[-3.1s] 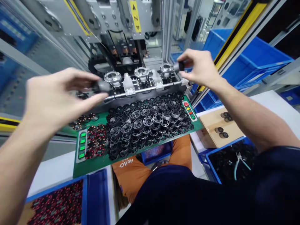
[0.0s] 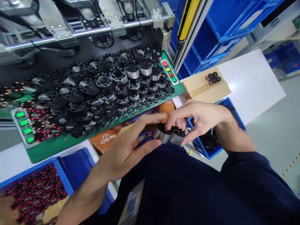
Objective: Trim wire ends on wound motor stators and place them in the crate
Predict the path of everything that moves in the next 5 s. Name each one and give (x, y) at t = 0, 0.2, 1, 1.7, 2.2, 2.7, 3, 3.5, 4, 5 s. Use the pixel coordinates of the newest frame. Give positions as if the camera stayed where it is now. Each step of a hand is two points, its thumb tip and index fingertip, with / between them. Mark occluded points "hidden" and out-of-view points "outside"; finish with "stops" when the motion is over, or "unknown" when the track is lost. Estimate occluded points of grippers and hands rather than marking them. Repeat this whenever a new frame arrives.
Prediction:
black unwound stator core: (163, 133) (138, 140) (43, 154) (4, 159) (18, 160) hidden outside outside outside outside
black unwound stator core: (177, 135) (154, 139) (177, 85) (180, 83) (126, 52) (37, 2) outside outside outside outside
left hand: (157, 140)/(161, 115) (143, 145)/(142, 132) unknown
right hand: (189, 154)/(167, 133) (177, 158)/(148, 131) (176, 90)/(181, 83) (179, 88)/(185, 78) unknown

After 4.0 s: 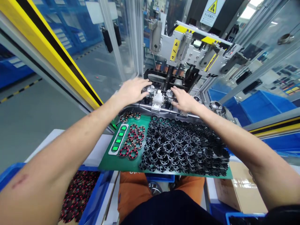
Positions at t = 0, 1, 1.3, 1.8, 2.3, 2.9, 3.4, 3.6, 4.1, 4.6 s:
stator with red windings: hidden hidden (128, 156) (131, 155) (117, 196) outside outside (191, 221) (183, 213) outside
left hand: (149, 91)/(152, 81) (102, 157)/(100, 161) (108, 177)/(100, 179) (141, 158)/(138, 156) (133, 196)/(105, 189) outside unknown
right hand: (172, 101)/(170, 88) (204, 101)/(203, 94) (228, 112)/(234, 100) (229, 171)/(228, 161) (231, 174)/(225, 163) outside outside/(185, 208) outside/(190, 199) (185, 219)/(181, 192) outside/(181, 201)

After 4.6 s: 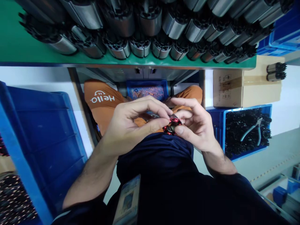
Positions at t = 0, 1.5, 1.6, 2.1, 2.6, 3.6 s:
stator with red windings: (172, 124) (168, 118) (168, 119) (166, 123) (175, 118) (180, 126)
left hand: (171, 120)/(171, 120) (180, 124)/(172, 108) (185, 131)/(175, 117) (175, 123)/(175, 115) unknown
right hand: (174, 133)/(172, 100) (176, 125)/(181, 121) (180, 124)/(184, 119) (171, 122)/(167, 116) (183, 126)/(184, 124) (190, 141)/(203, 141)

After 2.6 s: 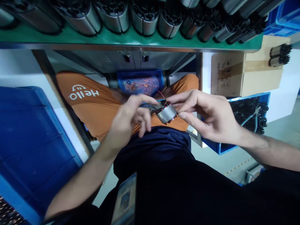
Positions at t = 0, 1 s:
stator with red windings: (166, 113) (171, 123)
right hand: (178, 122)/(178, 120) (186, 140)/(201, 138)

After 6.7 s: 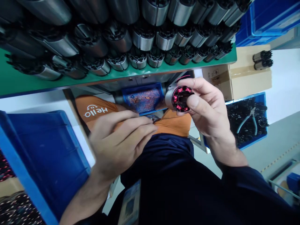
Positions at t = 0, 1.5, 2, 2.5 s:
stator with red windings: (180, 99) (158, 124) (154, 122) (151, 120)
left hand: (154, 133)/(155, 131) (170, 138)/(155, 101) unknown
right hand: (183, 97)/(173, 85) (158, 134)/(155, 99) (185, 105)/(181, 100) (165, 121)/(169, 120)

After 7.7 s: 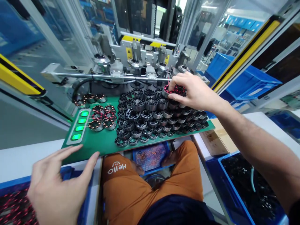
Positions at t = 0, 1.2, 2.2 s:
stator with copper windings: (96, 125) (178, 165) (185, 166)
right hand: (169, 97)/(171, 93) (181, 167)/(168, 158) (187, 171)/(178, 151)

